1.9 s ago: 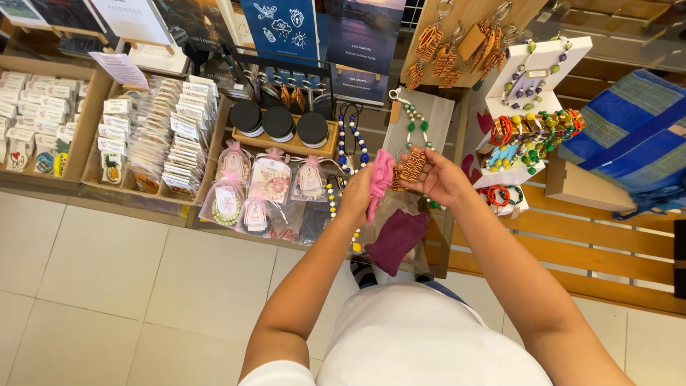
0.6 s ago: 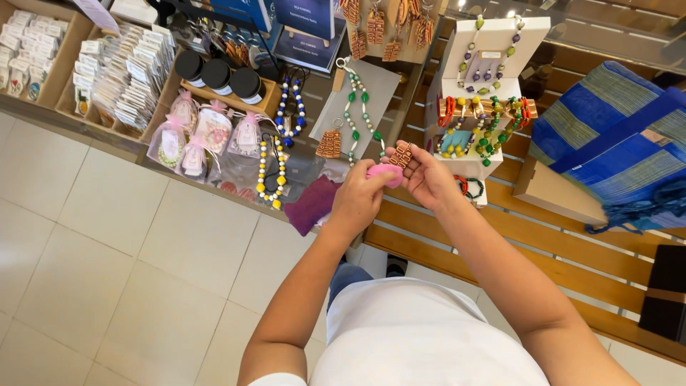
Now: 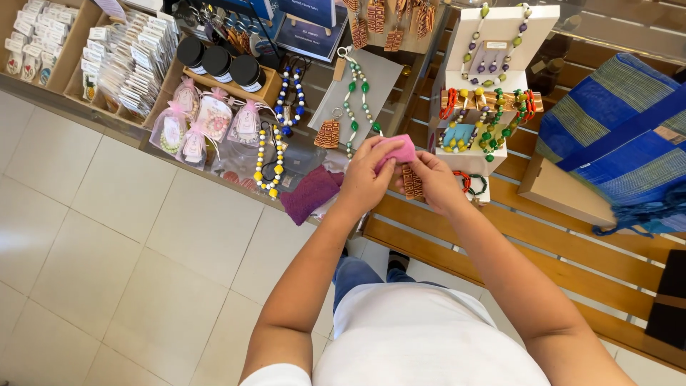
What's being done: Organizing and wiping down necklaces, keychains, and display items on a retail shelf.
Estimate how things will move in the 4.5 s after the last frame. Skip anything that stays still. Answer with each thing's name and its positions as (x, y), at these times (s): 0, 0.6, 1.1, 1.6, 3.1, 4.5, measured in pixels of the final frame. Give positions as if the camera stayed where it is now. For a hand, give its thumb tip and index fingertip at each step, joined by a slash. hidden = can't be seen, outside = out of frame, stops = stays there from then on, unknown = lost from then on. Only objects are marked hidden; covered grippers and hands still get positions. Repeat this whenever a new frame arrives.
pink cloth: (398, 149) (383, 167) (385, 154) (397, 150) (436, 121) (402, 163)
carved wooden keychain: (412, 181) (417, 192) (421, 196) (423, 190) (434, 177) (418, 144)
left hand: (390, 160)/(396, 142) (379, 173)/(388, 153) (389, 170)/(392, 159) (398, 169)/(402, 157) (438, 148)/(434, 135) (392, 173)/(400, 150)
right hand: (413, 155)/(403, 156) (407, 166)/(400, 178) (407, 169)/(400, 182) (417, 155)/(411, 174) (444, 155)/(434, 146) (436, 107)/(426, 104)

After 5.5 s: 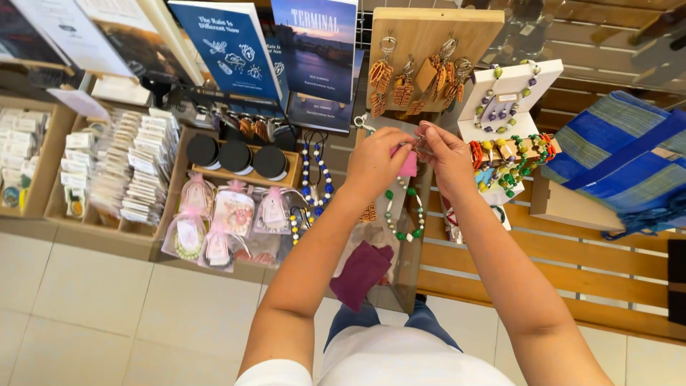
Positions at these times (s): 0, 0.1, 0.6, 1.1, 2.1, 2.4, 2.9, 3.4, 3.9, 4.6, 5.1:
pink cloth: (407, 164) (410, 152) (414, 130) (417, 115) (422, 107) (421, 119) (411, 189) (408, 236) (306, 245) (284, 239) (310, 228)
carved wooden keychain: (424, 150) (423, 149) (418, 142) (414, 136) hidden hidden (407, 98) stops
carved wooden keychain: (371, 212) (371, 212) (371, 212) (371, 212) (371, 212) (371, 212) (371, 212) (371, 212) (350, 202) (349, 200) (358, 191)
left hand: (408, 146)/(411, 139) (412, 136)/(412, 127) (415, 113)/(412, 108) (416, 95)/(413, 95) (418, 86)/(414, 87) (414, 99)/(411, 99) (407, 173)/(404, 166) (394, 221)/(399, 215) (301, 246)/(295, 227) (279, 236)/(283, 220) (307, 229)/(311, 208)
right hand: (434, 130)/(424, 123) (430, 127)/(420, 119) (429, 111)/(423, 104) (428, 98)/(422, 93) (429, 91)/(424, 90) (433, 94)/(424, 96) (423, 112)/(426, 108) (415, 126)/(416, 122) (355, 210)/(355, 199) (340, 200)/(357, 184) (352, 182)/(349, 173)

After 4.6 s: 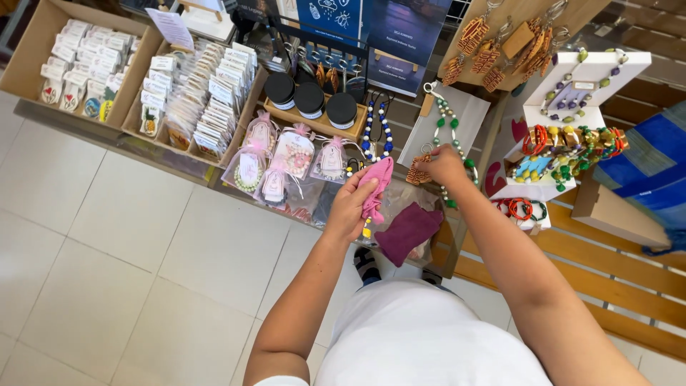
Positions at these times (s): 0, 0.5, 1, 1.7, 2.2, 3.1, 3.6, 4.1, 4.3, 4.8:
pink cloth: (375, 187) (402, 181) (438, 184) (552, 211) (537, 204) (534, 212) (558, 227) (554, 223) (591, 230) (563, 207)
carved wooden keychain: (422, 169) (445, 157) (464, 165) (523, 215) (529, 232) (526, 235) (543, 218) (573, 213) (574, 222) (561, 223)
left hand: (374, 181)/(376, 169) (399, 180)/(405, 161) (454, 180)/(449, 176) (546, 222)/(546, 198) (528, 219)/(536, 196) (530, 231)/(541, 207) (550, 245)/(568, 223) (550, 234)/(546, 208) (580, 246)/(588, 219) (557, 220)/(562, 197)
right hand: (417, 167)/(436, 154) (447, 144)/(441, 137) (475, 141)/(457, 137) (523, 170)/(506, 171) (527, 191)/(508, 191) (526, 193)/(510, 193) (545, 174)/(528, 174) (555, 167)/(551, 167) (560, 172)/(557, 171) (559, 172)/(540, 172)

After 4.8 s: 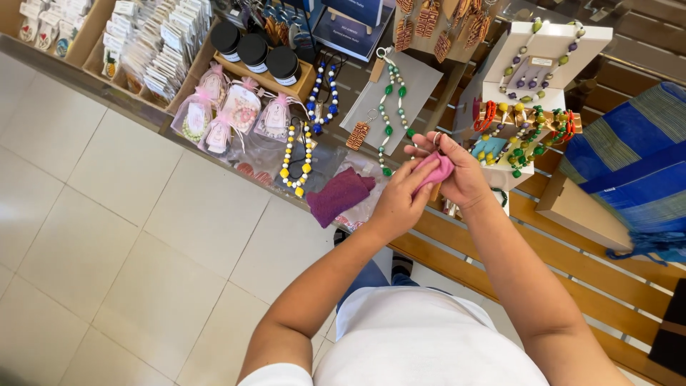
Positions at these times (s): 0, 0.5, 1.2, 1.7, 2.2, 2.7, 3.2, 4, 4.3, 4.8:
pink cloth: (435, 169) (399, 102) (421, 63) (426, 55) (427, 64) (399, 91) (320, 157) (329, 163) (342, 143) (362, 146)
carved wooden keychain: (436, 188) (438, 127) (438, 59) (442, 49) (443, 61) (441, 37) stops
carved wooden keychain: (357, 135) (357, 135) (357, 135) (357, 135) (357, 135) (357, 135) (357, 135) (356, 124) (358, 119) (369, 122)
left hand: (429, 183)/(435, 159) (399, 89)/(398, 89) (427, 51)/(439, 26) (432, 46)/(443, 19) (432, 54)/(438, 34) (400, 83)/(406, 68) (301, 142)/(317, 142) (322, 151)/(326, 144) (330, 127)/(338, 132) (362, 129)/(363, 131)
right hand: (447, 138)/(430, 136) (445, 82)/(437, 80) (454, 38)/(448, 40) (459, 34)/(455, 38) (453, 41)/(451, 44) (454, 61)/(453, 62) (372, 123)/(371, 111) (358, 134)/(360, 109) (358, 127)/(365, 106) (368, 117)/(369, 113)

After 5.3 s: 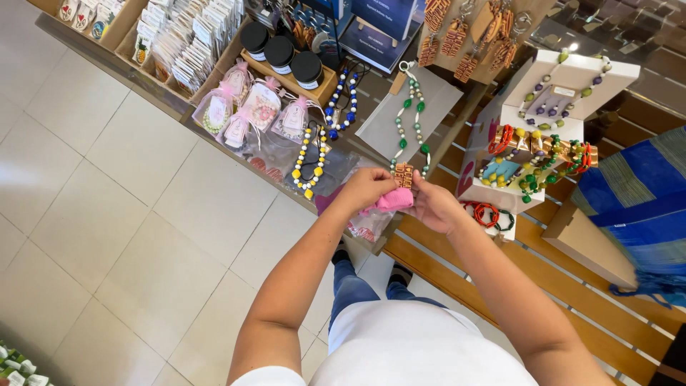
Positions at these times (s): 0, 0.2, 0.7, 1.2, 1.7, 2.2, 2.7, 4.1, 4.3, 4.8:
pink cloth: (394, 199) (399, 223) (415, 250) (439, 195) (436, 203) (446, 220) (427, 229) (443, 173) (424, 174) (437, 93)
carved wooden keychain: (403, 175) (411, 200) (431, 228) (435, 235) (440, 236) (442, 233) (449, 214) (433, 191) (437, 159) (447, 100)
left hand: (395, 183)/(395, 186) (403, 208)/(401, 210) (420, 235)/(419, 234) (431, 205)/(438, 181) (431, 217)/(446, 198) (434, 233)/(452, 218) (419, 239)/(433, 225) (434, 181)/(441, 160) (425, 161)/(426, 161) (438, 82)/(448, 68)
right hand: (418, 172)/(398, 177) (425, 176)/(402, 178) (441, 190)/(423, 189) (445, 196)/(430, 194) (450, 194)/(434, 189) (457, 185)/(441, 183) (471, 175)/(455, 172) (456, 147)/(443, 141) (464, 133)/(450, 127) (469, 77)/(463, 76)

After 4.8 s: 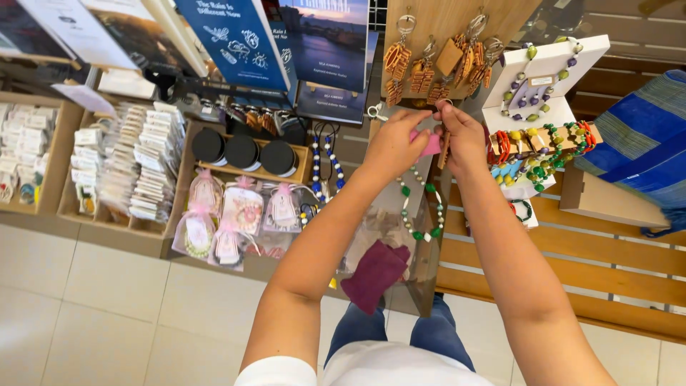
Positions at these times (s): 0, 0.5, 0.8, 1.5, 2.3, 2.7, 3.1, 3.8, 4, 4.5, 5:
pink cloth: (428, 143) (430, 123) (431, 120) (427, 127) (385, 183) (382, 207) (358, 251) (348, 286) (349, 288) (351, 282) (319, 286)
dark purple cloth: (375, 276) (375, 276) (375, 276) (375, 276) (375, 276) (375, 276) (375, 276) (377, 263) (388, 261) (373, 245) (349, 223)
carved wooden keychain: (444, 150) (435, 132) (435, 126) (442, 113) (435, 98) stops
left hand: (426, 132)/(429, 112) (432, 113)/(432, 94) (434, 108)/(435, 90) (429, 116)/(427, 99) (382, 169)/(380, 165) (381, 210)/(369, 191) (354, 254)/(344, 233) (346, 290)/(332, 272) (349, 293)/(334, 275) (350, 286)/(336, 267) (319, 291)/(303, 271)
right hand: (447, 106)/(439, 105) (448, 93)/(439, 93) (453, 89)/(444, 88) (450, 89)/(442, 88) (433, 121)/(432, 113) (414, 200)/(410, 192) (406, 232)/(397, 224) (402, 262)/(385, 271) (409, 259)/(398, 267) (379, 263)/(364, 243) (355, 237)/(343, 215)

